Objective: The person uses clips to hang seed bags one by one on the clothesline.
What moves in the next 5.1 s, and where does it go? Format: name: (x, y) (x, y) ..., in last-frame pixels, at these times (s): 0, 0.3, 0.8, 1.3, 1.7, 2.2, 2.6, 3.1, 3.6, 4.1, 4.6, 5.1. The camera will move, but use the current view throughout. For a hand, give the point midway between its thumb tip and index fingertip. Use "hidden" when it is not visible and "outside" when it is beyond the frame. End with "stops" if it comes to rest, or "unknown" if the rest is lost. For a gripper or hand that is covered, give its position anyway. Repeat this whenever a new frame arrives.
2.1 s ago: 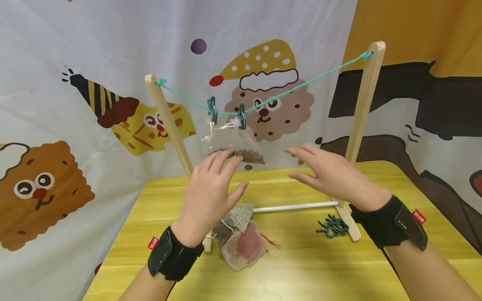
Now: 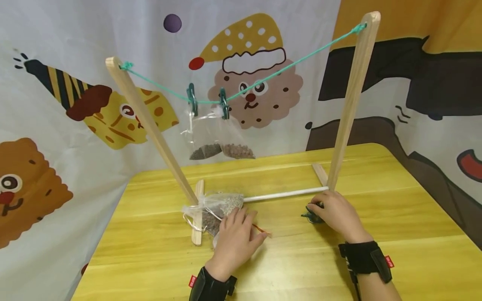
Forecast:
dark green clip: (313, 212) (301, 210) (267, 222) (261, 221) (262, 220) (262, 218) (261, 218) (259, 219) (259, 219) (261, 216) (266, 212) (267, 211)
left hand: (263, 225) (264, 225) (267, 225) (263, 225) (264, 223) (263, 224) (263, 223) (259, 221) (259, 223) (250, 216) (228, 216) (227, 238)
right hand: (312, 209) (296, 209) (273, 214) (271, 215) (273, 216) (273, 218) (275, 222) (275, 225) (276, 226) (276, 224) (281, 220) (282, 218)

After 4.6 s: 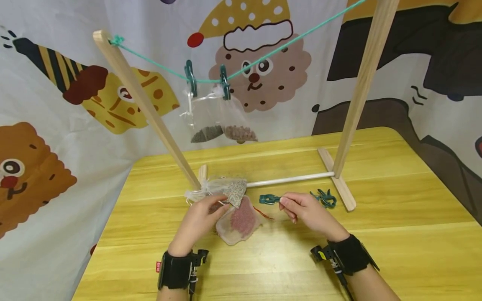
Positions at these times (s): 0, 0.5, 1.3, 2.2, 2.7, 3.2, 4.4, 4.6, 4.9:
pink seed bag with red drawstring: (240, 222) (240, 222) (249, 216) (259, 218) (266, 224) (269, 205) (265, 110) (261, 108) (259, 104)
dark green clip: (270, 199) (270, 198) (274, 195) (281, 188) (289, 180) (309, 153) (302, 50) (294, 45) (282, 46)
left hand: (231, 203) (229, 225) (232, 225) (238, 212) (245, 207) (255, 180) (257, 81) (254, 78) (251, 74)
right hand: (285, 207) (285, 206) (289, 203) (295, 197) (305, 192) (327, 166) (339, 50) (330, 45) (313, 44)

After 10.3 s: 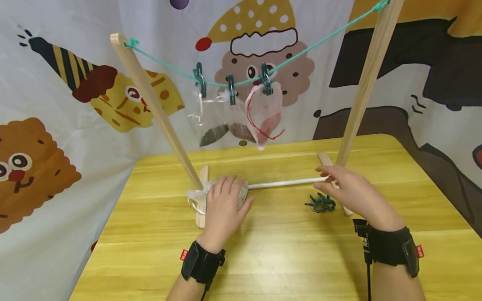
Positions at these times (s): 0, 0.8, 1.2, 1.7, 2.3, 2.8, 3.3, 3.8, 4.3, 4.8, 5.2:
dark green clip: hidden hidden hidden (317, 202) (305, 197) (269, 203) (263, 204) (262, 203) stops
left hand: (250, 191) (255, 200) (266, 208) (272, 213) (274, 215) (271, 210) (263, 206) (261, 206) stops
right hand: (318, 177) (324, 185) (323, 191) (321, 195) (300, 193) (271, 196) (269, 199) (273, 206) (274, 210) stops

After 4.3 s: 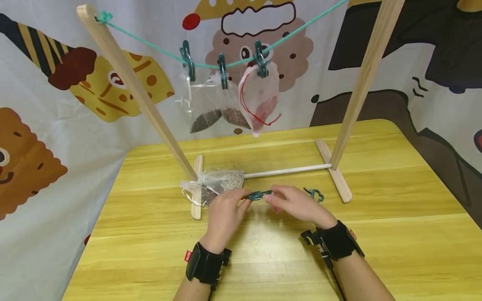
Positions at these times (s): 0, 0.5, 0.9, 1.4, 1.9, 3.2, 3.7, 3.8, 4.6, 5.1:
mesh bag of pale seeds: (228, 180) (228, 180) (228, 180) (228, 180) (228, 180) (235, 183) (235, 189) (235, 189) (261, 180) (284, 153)
dark green clip: (258, 196) (256, 197) (255, 197) (259, 194) (269, 186) (274, 184) (271, 184) (274, 182) (291, 164) (315, 132)
left hand: (254, 198) (255, 198) (254, 198) (233, 187) (215, 182) (218, 185) (228, 179) (230, 179) (258, 166) (281, 128)
right hand: (271, 202) (270, 202) (270, 202) (274, 200) (284, 194) (291, 192) (290, 192) (292, 191) (312, 178) (336, 143)

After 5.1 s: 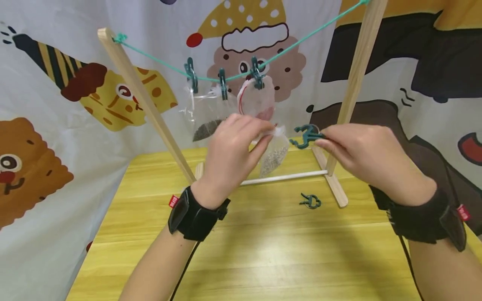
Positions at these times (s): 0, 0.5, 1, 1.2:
mesh bag of pale seeds: (275, 151) (283, 119) (290, 96) (288, 93)
dark green clip: (306, 136) (341, 81) (342, 47) (330, 43)
left hand: (275, 133) (289, 91) (294, 62) (289, 58)
right hand: (325, 147) (369, 90) (376, 47) (364, 41)

